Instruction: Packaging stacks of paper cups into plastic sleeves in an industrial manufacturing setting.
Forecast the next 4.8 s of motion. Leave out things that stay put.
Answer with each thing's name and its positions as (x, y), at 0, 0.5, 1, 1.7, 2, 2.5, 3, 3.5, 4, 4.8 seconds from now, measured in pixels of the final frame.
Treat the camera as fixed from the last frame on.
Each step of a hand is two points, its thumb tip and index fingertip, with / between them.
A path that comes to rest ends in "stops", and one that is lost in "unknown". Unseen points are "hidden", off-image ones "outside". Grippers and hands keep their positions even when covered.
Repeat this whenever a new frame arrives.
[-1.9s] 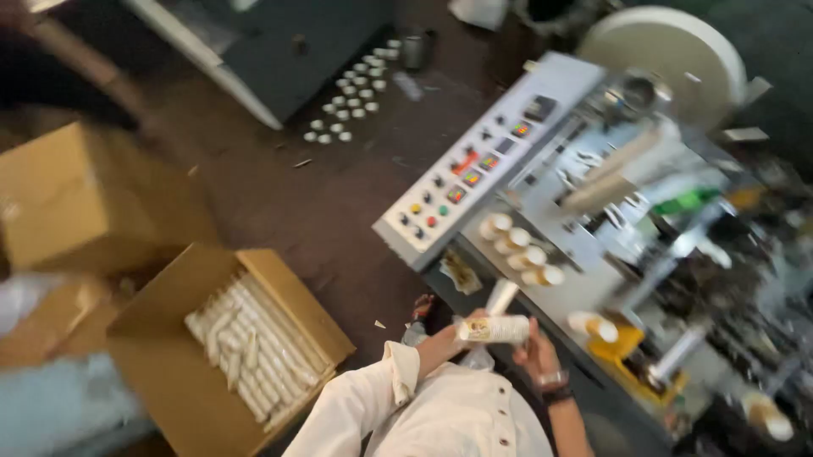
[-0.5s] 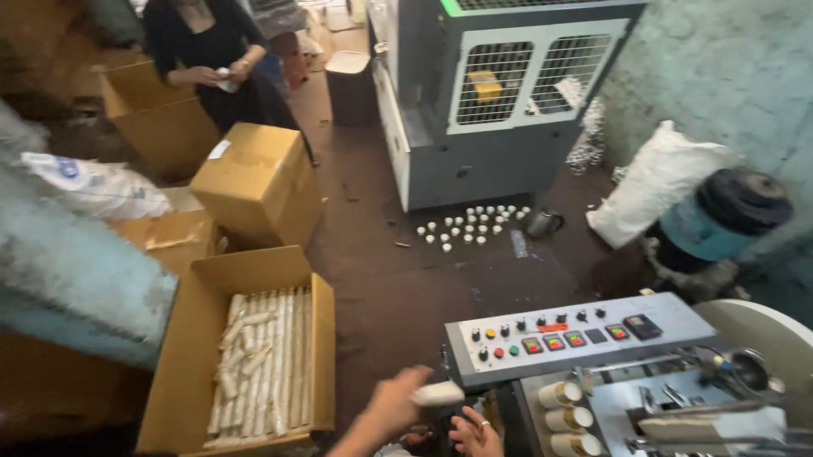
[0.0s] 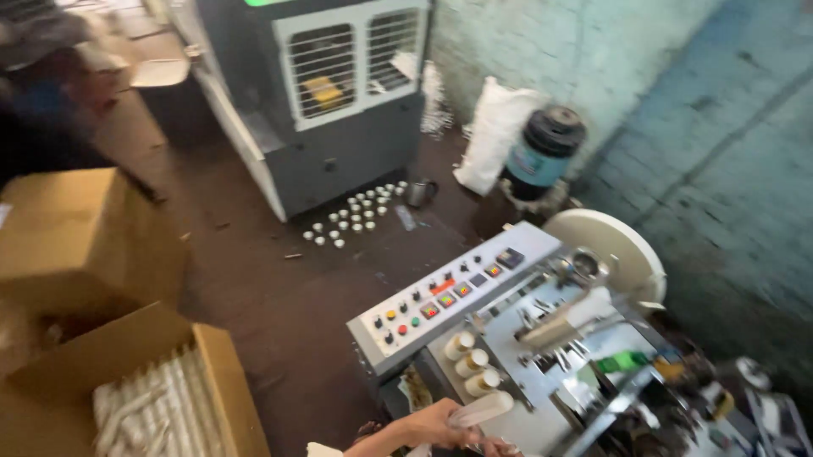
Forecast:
bundle of clear plastic sleeves: (480, 410) (502, 439) (474, 401) (457, 456) (467, 391) (435, 411) (418, 399) (326, 437) (403, 412) (448, 413)
short stack of paper cups: (497, 406) (497, 406) (497, 406) (497, 406) (497, 406) (450, 442) (402, 446) outside hidden hidden
clear plastic sleeve: hidden outside (466, 450) outside (488, 423) outside (405, 448) outside hidden hidden
left hand: (473, 445)/(473, 438) (501, 442)/(505, 449) (487, 429)/(484, 436) outside (486, 421)/(487, 421) (462, 429)/(463, 434) (420, 416)/(423, 422) outside/(315, 451) (387, 436)/(386, 406) (444, 436)/(441, 439)

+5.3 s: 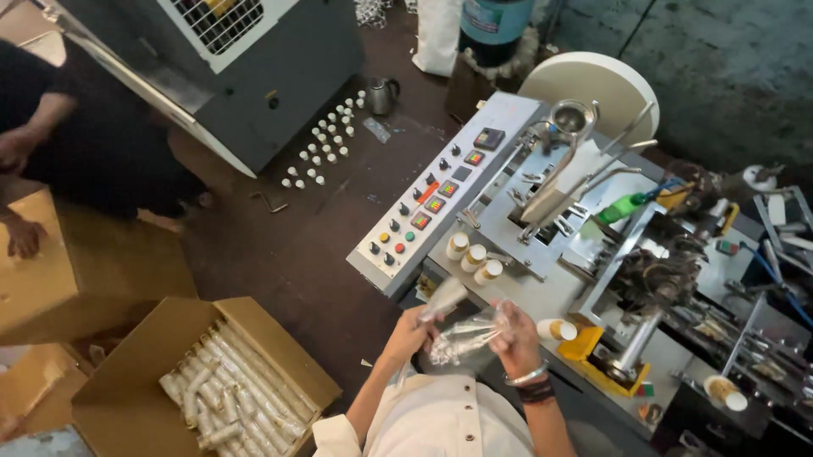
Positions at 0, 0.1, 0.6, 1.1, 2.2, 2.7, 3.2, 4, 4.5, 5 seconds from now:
bundle of clear plastic sleeves: (440, 305) (439, 297) (450, 300) (441, 339) (455, 307) (472, 309) (474, 313) (488, 318) (366, 389) (416, 328)
short stack of paper cups: (488, 272) (488, 272) (488, 272) (488, 272) (448, 364) (457, 372) (458, 372) (469, 383) (334, 437) hidden
clear plastic sleeve: (467, 338) (475, 345) (462, 341) (480, 333) (449, 364) (458, 371) (459, 372) (469, 383) (333, 438) hidden
left hand: (439, 321)/(446, 324) (451, 322)/(456, 323) (459, 328)/(455, 332) (463, 359)/(458, 359) (464, 330)/(466, 333) (477, 330)/(489, 332) (481, 335)/(492, 338) (494, 345)/(499, 344) (365, 403)/(354, 392) (414, 350)/(405, 324)
right hand: (508, 310)/(492, 306) (498, 309)/(481, 306) (492, 317)/(487, 331) (474, 364)/(469, 365) (478, 323)/(467, 335) (473, 333)/(464, 326) (490, 333)/(486, 317) (493, 352)/(490, 333) (479, 367)/(485, 345) (456, 358)/(459, 339)

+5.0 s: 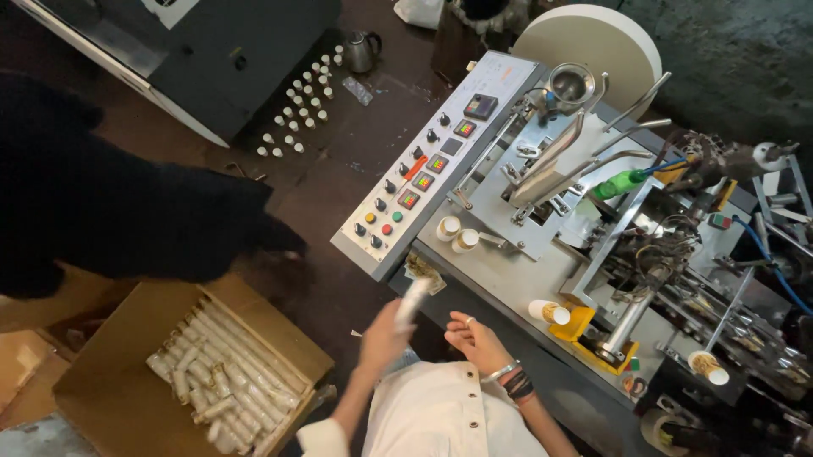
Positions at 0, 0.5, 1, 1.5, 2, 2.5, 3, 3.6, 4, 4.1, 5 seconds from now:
bundle of clear plastic sleeves: (410, 305) (479, 293) (474, 281) (473, 267) (441, 254) (469, 279) (441, 243) (435, 265) (430, 260) (425, 263) (431, 259)
clear plastic sleeve: hidden (490, 300) (492, 287) (497, 292) (473, 295) (461, 312) (476, 276) (488, 259) (481, 251) (485, 251) (470, 269)
left hand: (409, 327)/(399, 301) (479, 295)/(477, 304) (477, 293)/(477, 301) (473, 288)/(484, 291) (461, 283)/(466, 282) (460, 305)/(459, 301) (466, 248)/(470, 248) (448, 256)/(453, 257) (448, 253)/(447, 253) (446, 252)/(436, 248) (446, 261)/(451, 257)
right hand: (451, 335)/(454, 315) (492, 306)/(497, 314) (508, 293)/(503, 298) (518, 285)/(507, 282) (500, 270)/(487, 270) (465, 305)/(455, 298) (492, 228)/(491, 227) (495, 261)/(499, 264) (498, 252)/(498, 249) (504, 252)/(504, 249) (485, 265)/(488, 260)

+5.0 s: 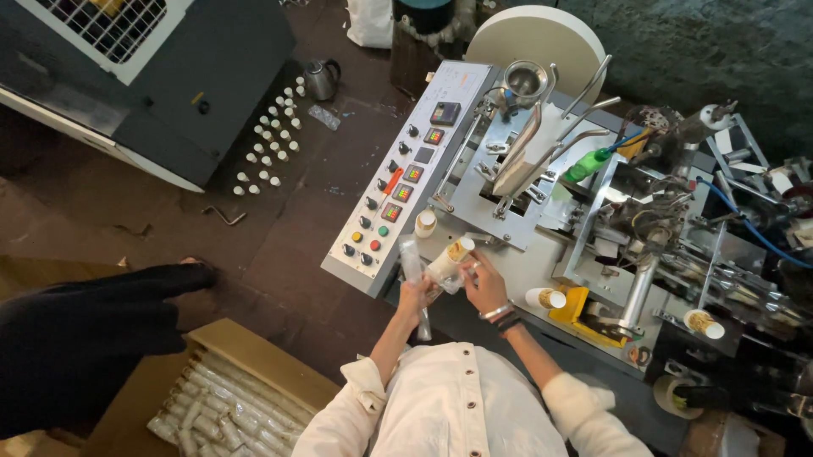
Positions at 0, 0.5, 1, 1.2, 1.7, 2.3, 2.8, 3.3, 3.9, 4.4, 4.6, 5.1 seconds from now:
bundle of clear plastic sleeves: (413, 277) (432, 270) (426, 268) (424, 249) (418, 284) (419, 289) (330, 401) (427, 220) (426, 242) (402, 310) (409, 320) (421, 285)
short stack of paper cups: (448, 259) (461, 266) (462, 267) (462, 267) (441, 305) (424, 336) hidden hidden hidden hidden hidden hidden
clear plastic sleeve: (451, 279) (455, 283) (452, 296) (455, 289) (440, 308) (425, 332) hidden hidden hidden hidden hidden hidden
left hand: (427, 276)/(431, 272) (448, 279)/(446, 275) (431, 273)/(453, 270) (449, 262)/(454, 260) (435, 292)/(438, 295) (433, 306)/(435, 310) (327, 397)/(321, 384) (448, 237)/(437, 208) (449, 264)/(434, 235) (414, 296)/(412, 291) (418, 305)/(417, 302) (439, 277)/(439, 276)
right hand: (463, 273)/(465, 268) (473, 280)/(476, 276) (477, 277)/(477, 272) (474, 258)/(476, 253) (455, 275)/(457, 278) (461, 280)/(449, 284) (446, 320)/(447, 310) (502, 377)/(506, 373) outside outside outside outside

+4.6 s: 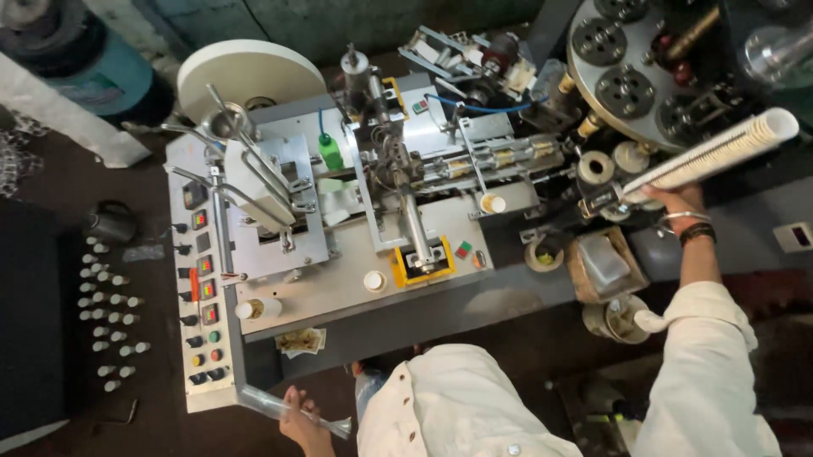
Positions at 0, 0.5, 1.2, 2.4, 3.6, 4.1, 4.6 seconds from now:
bundle of clear plastic sleeves: (290, 410) (260, 383) (306, 306) (243, 398) (199, 403) (239, 385) (253, 370)
long stack of paper cups: (709, 155) outside (298, 363) (218, 393) (156, 431) (203, 407) (244, 379)
left hand: (289, 391)/(289, 387) (273, 361)/(275, 359) (308, 336)/(314, 280) (250, 433)/(258, 386) (212, 421)/(220, 391) (237, 403)/(259, 385) (249, 385)/(272, 388)
right hand: (645, 190)/(659, 168) outside (356, 419)/(347, 378) (273, 368)/(285, 354) (262, 322)/(261, 298) (262, 361)/(273, 332) (284, 377)/(297, 352)

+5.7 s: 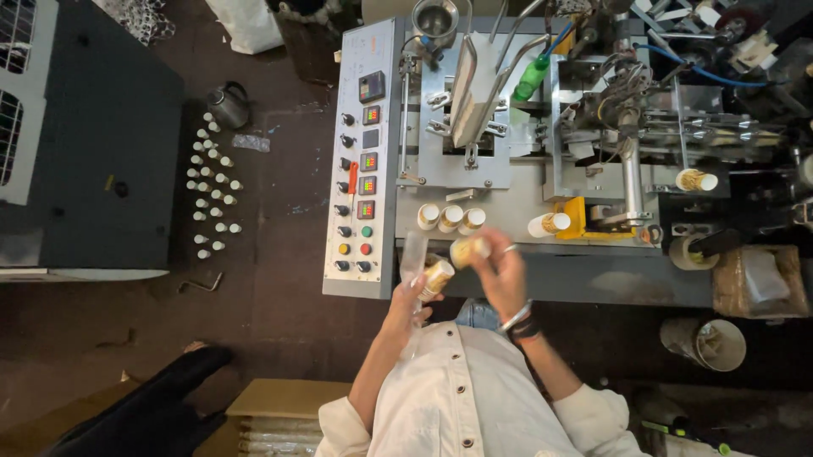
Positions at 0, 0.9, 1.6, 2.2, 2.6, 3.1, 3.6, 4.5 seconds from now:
bundle of clear plastic sleeves: (412, 269) (438, 272) (406, 270) (401, 271) (389, 274) (392, 273) stops
short stack of paper cups: (549, 225) (549, 225) (546, 218) (539, 218) (539, 218) (539, 218) (503, 225) (499, 223)
long stack of paper cups: (433, 281) (455, 296) hidden hidden hidden hidden hidden hidden
left hand: (420, 277)/(433, 277) (440, 285)/(449, 275) (407, 275)/(422, 267) (406, 277)/(420, 273) (393, 279)/(408, 273) (394, 278)/(409, 273) stops
right hand: (469, 257)/(474, 237) (455, 308)/(456, 274) (529, 219)/(549, 216) (467, 236)/(503, 211) (468, 227)/(482, 195) (528, 222)/(577, 208) (490, 233)/(504, 221) (490, 229)/(508, 208)

